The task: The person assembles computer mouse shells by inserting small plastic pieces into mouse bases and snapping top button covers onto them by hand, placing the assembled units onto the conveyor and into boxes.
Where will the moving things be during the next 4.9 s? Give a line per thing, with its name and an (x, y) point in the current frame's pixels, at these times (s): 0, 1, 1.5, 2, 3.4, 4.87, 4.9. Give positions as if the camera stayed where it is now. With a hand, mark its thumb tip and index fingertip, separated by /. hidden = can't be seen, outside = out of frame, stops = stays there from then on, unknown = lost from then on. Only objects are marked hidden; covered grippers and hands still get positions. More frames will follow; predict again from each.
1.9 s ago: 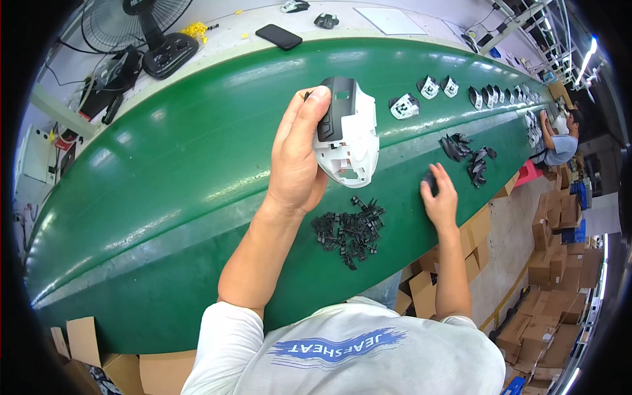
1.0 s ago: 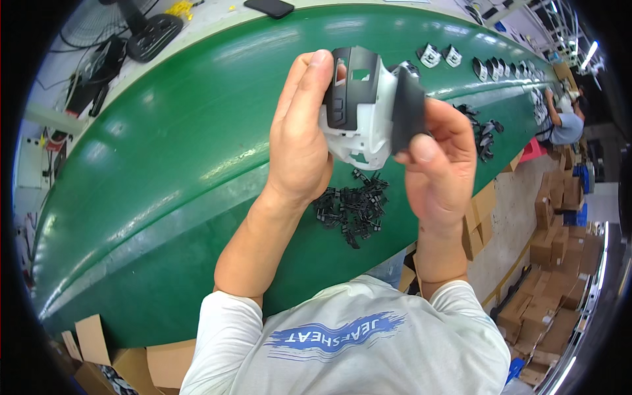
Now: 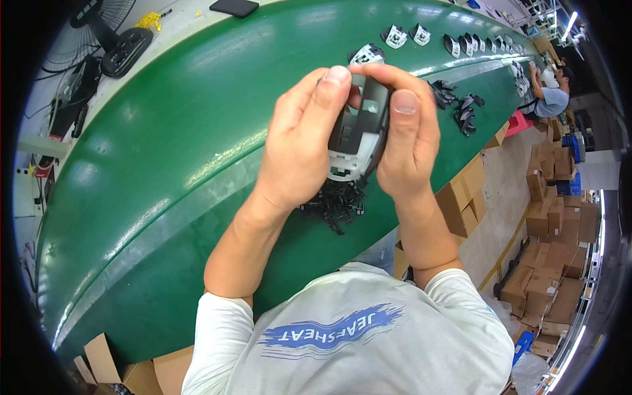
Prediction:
white and black mouse shell: (355, 128) (366, 138) (360, 137) (374, 139) (377, 142) (358, 129) (357, 129)
curved black side panel: (379, 143) (379, 170) (382, 163) (403, 148) (404, 164) (406, 144) (405, 146)
left hand: (336, 67)/(356, 102) (358, 81)/(368, 102) (350, 75)/(366, 105) (364, 84)/(379, 104) (310, 117)/(319, 71) (278, 95)/(382, 81) (280, 97)/(381, 81)
right hand: (394, 91)/(376, 70) (392, 95)/(367, 75) (392, 98)/(382, 72) (414, 88)/(404, 54) (440, 109)/(355, 88) (354, 179)/(411, 77) (354, 177)/(412, 76)

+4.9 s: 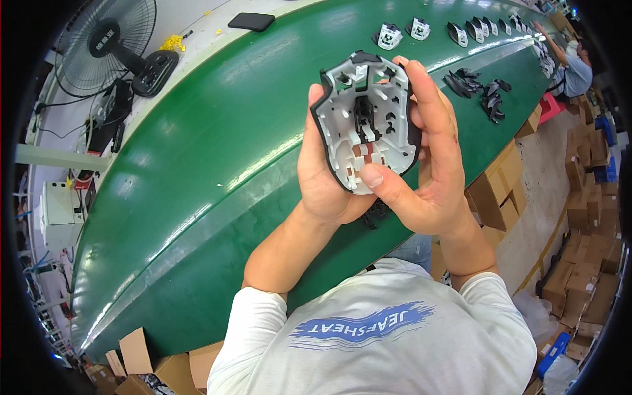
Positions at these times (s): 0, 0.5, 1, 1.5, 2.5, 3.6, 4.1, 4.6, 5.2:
white and black mouse shell: (366, 122) (364, 123) (348, 121) (357, 123) (437, 172) (370, 239) (189, 387) hidden hidden
curved black side panel: (414, 133) (412, 130) (388, 123) hidden hidden hidden hidden hidden hidden
left hand: (297, 101)/(382, 76) (292, 102)/(375, 75) (286, 99)/(367, 80) (292, 99)/(379, 93) (454, 209)/(422, 128) (390, 264)/(342, 222) (200, 387)/(187, 393) (236, 394)/outside (296, 110)/(277, 89)
right hand: (371, 167)/(410, 66) (368, 164)/(409, 64) (360, 180)/(411, 81) (362, 202)/(366, 149) (428, 223)/(424, 195) (397, 257)/(369, 189) (355, 154)/(333, 129) (394, 152)/(387, 132) (403, 170)/(401, 150)

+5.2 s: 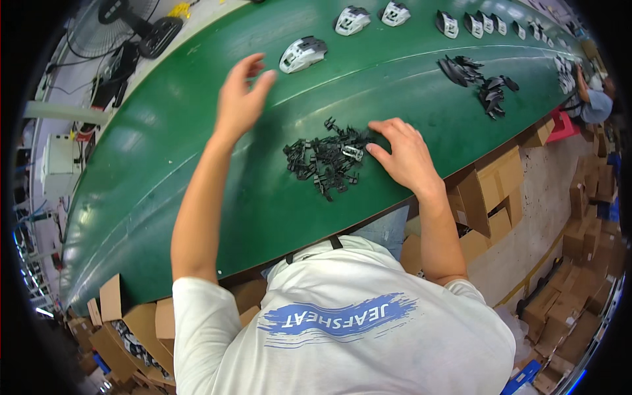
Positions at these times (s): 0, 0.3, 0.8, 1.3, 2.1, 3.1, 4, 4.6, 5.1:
white and black mouse shell: (302, 54) (303, 52) (264, 141) (234, 143) (266, 175) (283, 186) (290, 193) (297, 188) (298, 183)
small black plastic insert: hidden (372, 135) (306, 168) (279, 214) (279, 175) (294, 182) (293, 187) hidden hidden
left hand: (269, 76)/(256, 56) (314, 63)/(289, 37) (243, 131)/(273, 118) (209, 139)/(241, 113) (239, 171)/(277, 138) (254, 168)/(297, 150) (260, 176)/(302, 159) (277, 183)/(303, 152) (280, 188)/(282, 141)
right hand: (373, 145)/(374, 125) (380, 138)/(382, 134) (316, 174)/(311, 163) (287, 217)/(282, 205) (290, 166)/(288, 159) (312, 179)/(310, 181) (311, 184)/(307, 181) (324, 226)/(303, 207) (315, 224)/(299, 203)

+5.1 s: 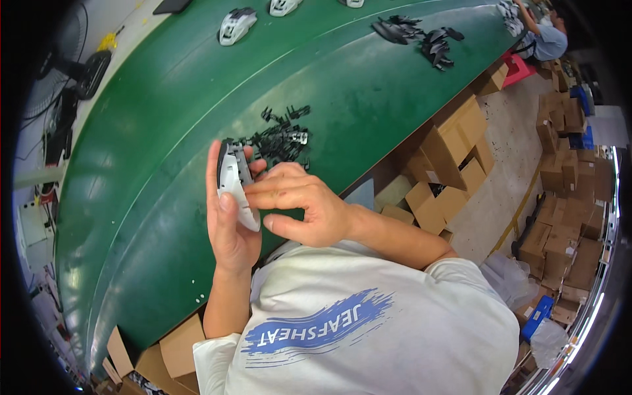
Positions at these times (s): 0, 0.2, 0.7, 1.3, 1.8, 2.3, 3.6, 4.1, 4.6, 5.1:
white and black mouse shell: (237, 185) (229, 189) (226, 213) (232, 198) (238, 204) (246, 196) (235, 205) (259, 211) (264, 194) (248, 197)
curved black side panel: hidden hidden (383, 37) (252, 180) (251, 183) (251, 170) (247, 182) (260, 202) (279, 182) (259, 176)
left hand: (220, 196)/(217, 146) (215, 192)/(223, 155) (193, 206)/(208, 180) (210, 190)/(216, 169) (213, 187)/(222, 179) (213, 171)/(230, 166) (206, 188)/(214, 177) (236, 183)/(250, 176) (222, 162)/(245, 158) (204, 177)/(222, 163)
right hand: (273, 223)/(248, 205) (287, 184)/(267, 163) (382, 39)/(391, 29) (263, 205)/(246, 164) (254, 210)/(244, 174) (250, 195)/(246, 162) (258, 202)/(248, 177) (246, 165)/(223, 167) (247, 132)/(229, 149) (234, 135)/(210, 158)

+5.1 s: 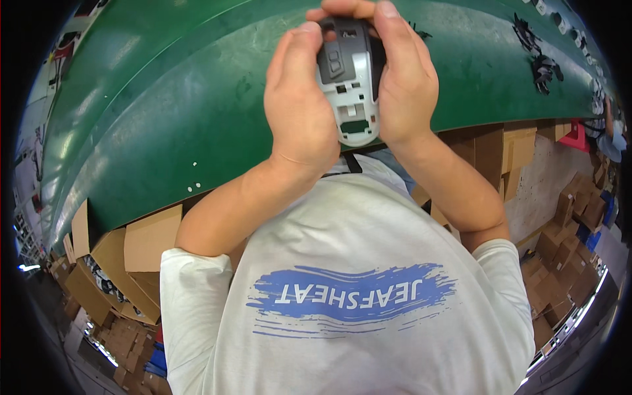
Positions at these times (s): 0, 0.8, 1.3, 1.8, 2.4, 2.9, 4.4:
white and black mouse shell: (349, 81) (353, 95) (387, 85) (231, 85) (169, 315) hidden hidden
white and black mouse shell: hidden hidden hidden outside outside outside (306, 17)
curved black side panel: (378, 64) (383, 79) hidden hidden hidden hidden hidden
curved black side panel: hidden hidden hidden hidden (519, 26) (466, 15) (432, 26)
left hand: (303, 30)/(330, 29) (319, 42)/(347, 48) (294, 111)/(271, 36) (242, 129)/(200, 74) (167, 303)/(170, 318) (138, 269)/(134, 277) outside
right hand: (388, 3)/(329, 11) (391, 9)/(333, 4) (461, 31)/(378, 5) (358, 30)/outside (507, 23)/(513, 18) (482, 13)/(482, 5) (439, 38)/(434, 13)

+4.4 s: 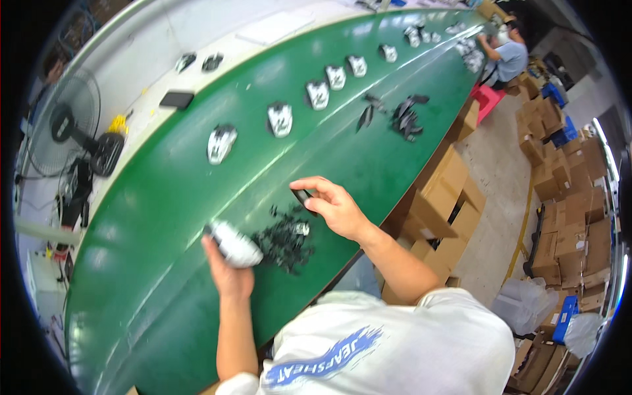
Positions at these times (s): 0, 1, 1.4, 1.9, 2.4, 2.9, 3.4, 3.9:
white and black mouse shell: (233, 245) (258, 262) (282, 273) (278, 284) (276, 268) (281, 292) (273, 278) (251, 286)
curved black side panel: (302, 197) (284, 245) (293, 253) (291, 283) (289, 253) (297, 283) (286, 282) hidden
left hand: (202, 237)/(218, 223) (254, 254)/(258, 247) (254, 250)/(281, 247) (250, 260)/(272, 258) (246, 244)/(266, 236) (256, 275)/(269, 255) (299, 293)/(251, 261) (220, 287)/(248, 263)
right hand: (311, 202)/(298, 186) (294, 250)/(279, 225) (291, 243)/(286, 235) (279, 261)/(263, 243) (275, 222)/(250, 228) (283, 246)/(252, 250) (278, 249)/(249, 252) (304, 192)/(302, 184)

